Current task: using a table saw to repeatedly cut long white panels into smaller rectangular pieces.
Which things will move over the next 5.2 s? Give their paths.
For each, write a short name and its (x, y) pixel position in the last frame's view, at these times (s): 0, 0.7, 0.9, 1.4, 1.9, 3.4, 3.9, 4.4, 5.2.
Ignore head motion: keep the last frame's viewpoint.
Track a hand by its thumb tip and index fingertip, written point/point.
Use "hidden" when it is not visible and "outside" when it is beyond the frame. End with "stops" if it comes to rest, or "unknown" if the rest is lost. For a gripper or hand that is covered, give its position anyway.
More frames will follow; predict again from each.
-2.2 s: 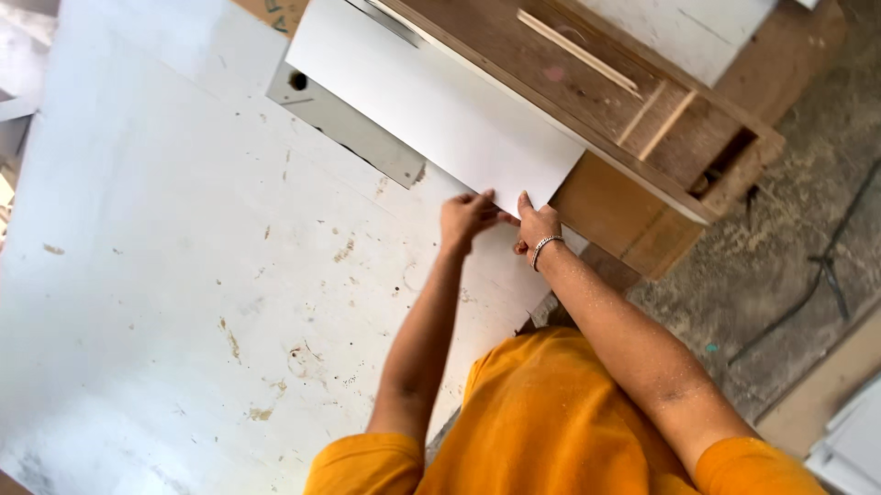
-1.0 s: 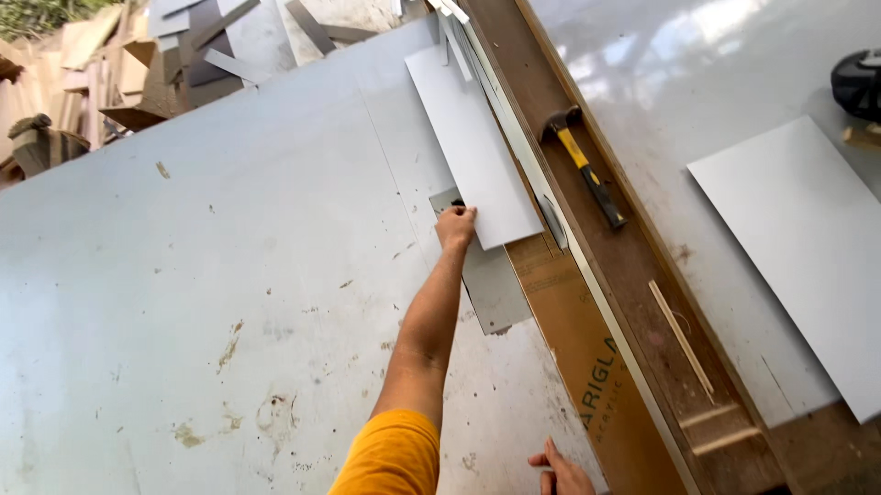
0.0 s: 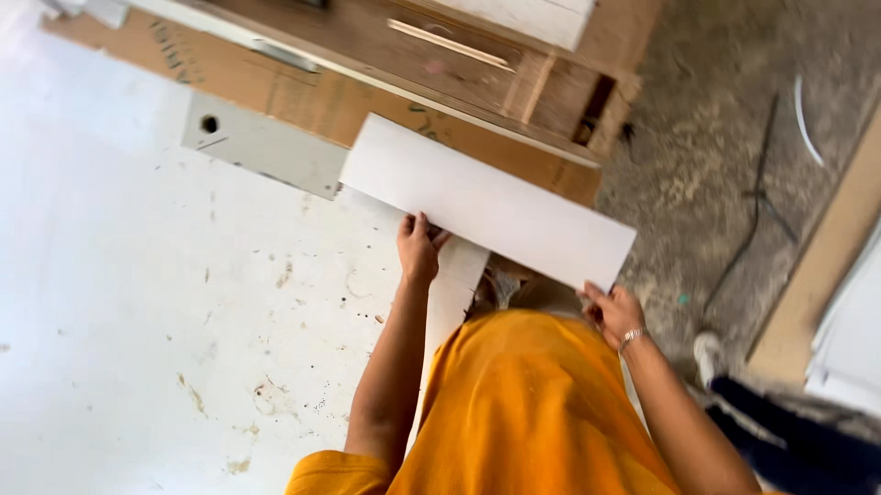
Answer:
long white rectangular panel: (486, 202) (503, 167) (477, 159) (434, 142) (383, 130) (182, 64) (172, 84) (388, 202) (534, 179)
left hand: (420, 212)/(421, 213) (429, 176)/(422, 187) (406, 167)/(399, 178) (389, 174)/(388, 179) (437, 190)/(441, 199) (247, 119)/(256, 125) (239, 132)/(251, 138) (374, 221)/(374, 219) (467, 182)/(461, 189)
right hand: (584, 284)/(591, 289) (607, 237)/(607, 250) (582, 229)/(583, 244) (538, 212)/(544, 229) (486, 197)/(497, 214) unknown

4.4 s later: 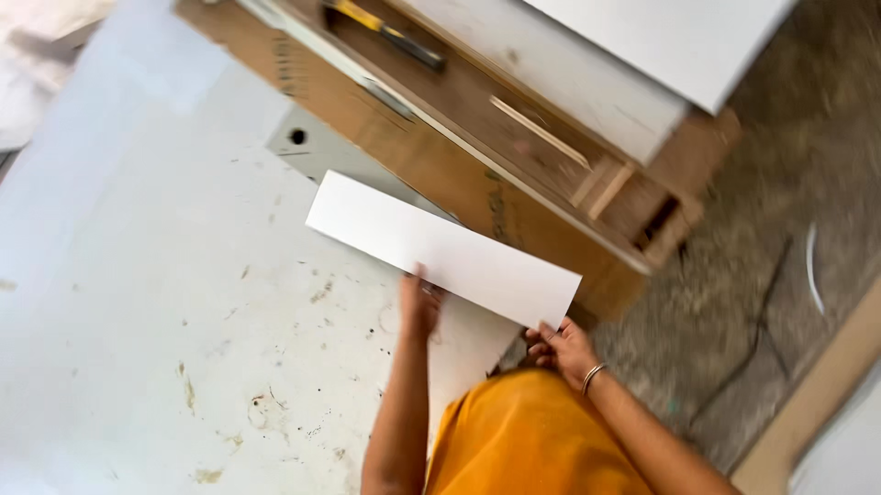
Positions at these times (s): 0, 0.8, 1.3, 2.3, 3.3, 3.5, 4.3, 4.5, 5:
long white rectangular panel: (442, 252) (584, 269) (574, 255) (456, 179) (354, 111) (332, 97) (264, 78) (355, 188) (499, 279)
left hand: (425, 267)/(424, 264) (523, 255)/(515, 260) (514, 240)/(505, 247) (433, 197)/(434, 214) (382, 166)/(388, 175) (360, 155)/(369, 160) (307, 145)/(319, 155) (407, 239)/(415, 250) (423, 263)/(420, 265)
right hand: (540, 323)/(544, 325) (676, 361)/(675, 367) (665, 346)/(663, 354) (538, 263)/(542, 278) (482, 263)/(486, 276) (487, 272)/(487, 289) (506, 261)/(502, 279) (493, 266)/(487, 276) (606, 358)/(605, 363)

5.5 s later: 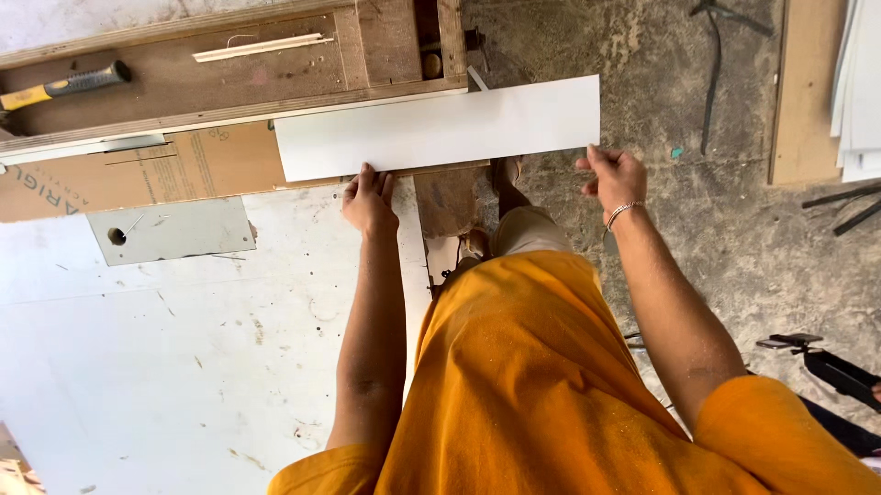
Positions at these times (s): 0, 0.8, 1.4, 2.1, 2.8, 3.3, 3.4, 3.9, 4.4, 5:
long white rectangular panel: (439, 129) (422, 134) (339, 145) (263, 163) (192, 172) (155, 182) (149, 180) (69, 189) outside (260, 246)
left hand: (364, 165)/(362, 178) (342, 170)/(343, 174) (271, 184)/(275, 184) (226, 197)/(221, 202) (314, 185)/(327, 191) (274, 190)/(280, 194) (263, 192)/(269, 194) (168, 201)/(174, 200) (92, 228)/(105, 219) (298, 251)/(313, 242)
right hand: (588, 147)/(593, 155) (569, 136)/(575, 142) (484, 145)/(495, 153) (402, 157)/(414, 162) (340, 170)/(354, 169) (286, 171)/(300, 172) (290, 182)/(307, 184) (361, 213)/(379, 215) (359, 223)/(375, 228) (389, 230)/(395, 230)

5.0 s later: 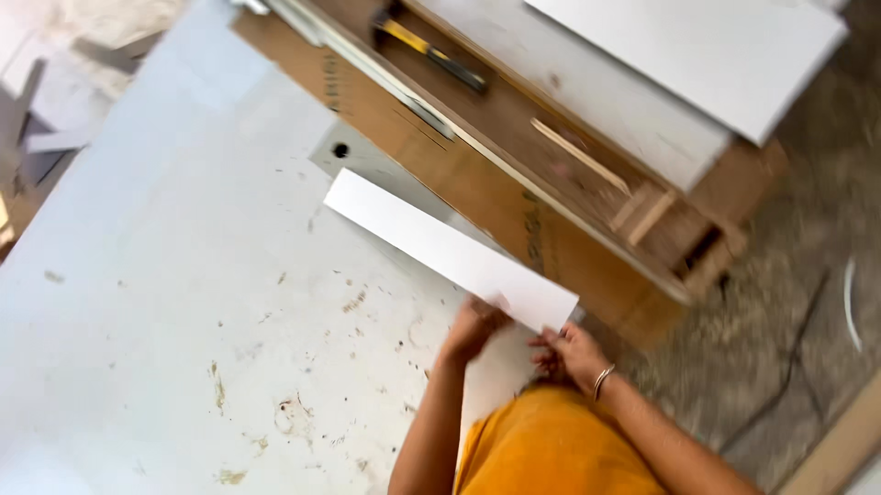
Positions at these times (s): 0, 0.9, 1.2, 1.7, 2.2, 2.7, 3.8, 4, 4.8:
long white rectangular panel: (450, 253) (625, 283) (622, 281) (590, 254) (546, 224) (496, 188) (405, 123) (387, 110) (318, 78)
left hand: (488, 289)/(499, 291) (564, 261)/(558, 263) (565, 258)/(555, 260) (525, 227)/(516, 236) (486, 199)/(482, 206) (452, 182)/(452, 186) (440, 180)/(445, 181) (421, 166)/(428, 167) (357, 127)/(368, 138)
right hand: (545, 329)/(543, 331) (722, 376)/(720, 379) (722, 374)/(720, 378) (694, 345)/(691, 353) (638, 309)/(640, 317) (583, 275)/(584, 288) (510, 272)/(516, 286) (504, 292)/(510, 309) (531, 292)/(533, 312)

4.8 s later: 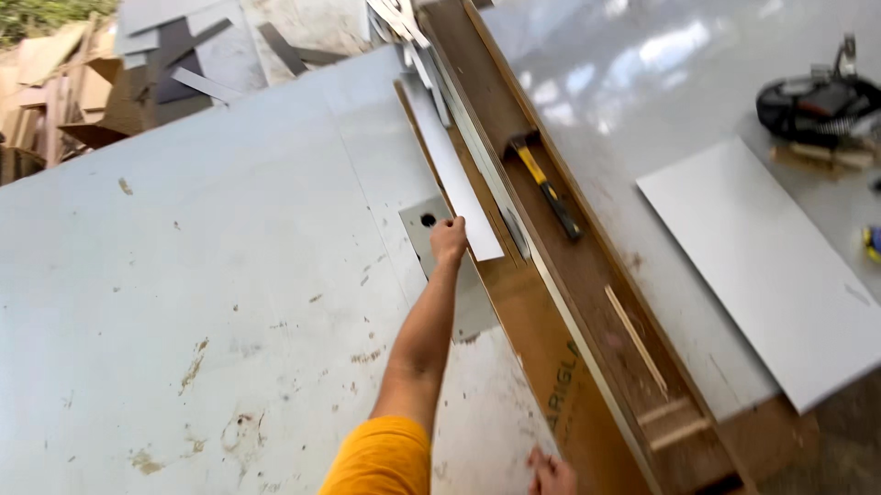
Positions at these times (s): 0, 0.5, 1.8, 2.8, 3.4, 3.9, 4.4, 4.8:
long white rectangular panel: (450, 168) (494, 389) (631, 486) (597, 411) (573, 370) (547, 313) (529, 276) (506, 227)
left hand: (458, 219)/(461, 231) (513, 405)/(507, 395) (574, 409)/(564, 408) (554, 350)/(542, 353) (533, 313)/(522, 317) (582, 420)/(572, 415) (554, 359)/(550, 364) (521, 296)/(521, 302)
right hand: (535, 448)/(528, 469) outside outside outside outside (597, 430)/(585, 441) (576, 405)/(567, 422) (574, 457)/(569, 470)

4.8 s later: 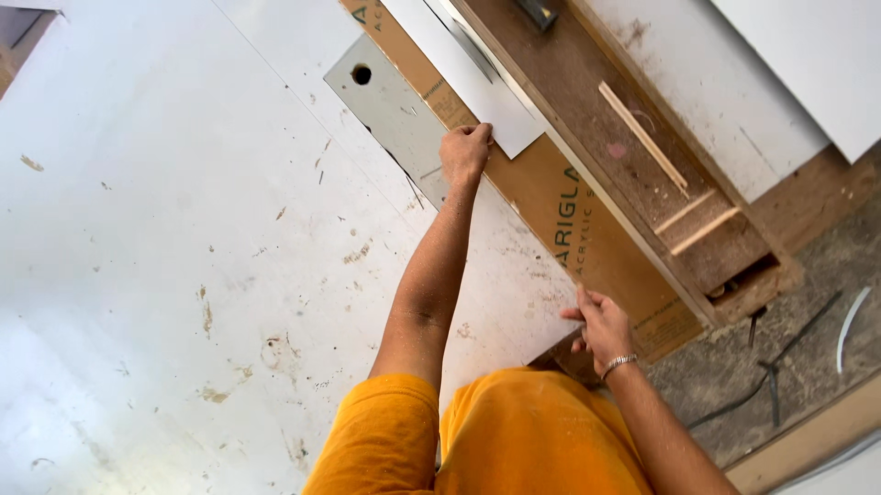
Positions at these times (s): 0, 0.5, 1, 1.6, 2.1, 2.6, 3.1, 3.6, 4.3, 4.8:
long white rectangular panel: (447, 48) outside outside (532, 261) (649, 291) (654, 279) (636, 258) (612, 228) (604, 217) (582, 186)
left hand: (490, 134)/(494, 140) (441, 82)/(450, 97) (426, 88)/(436, 99) (495, 234)/(494, 235) (595, 236)/(579, 233) (599, 226)/(585, 229) (577, 205)/(567, 203) (547, 179)/(535, 174) (543, 167)/(539, 165) (516, 153)/(513, 147)

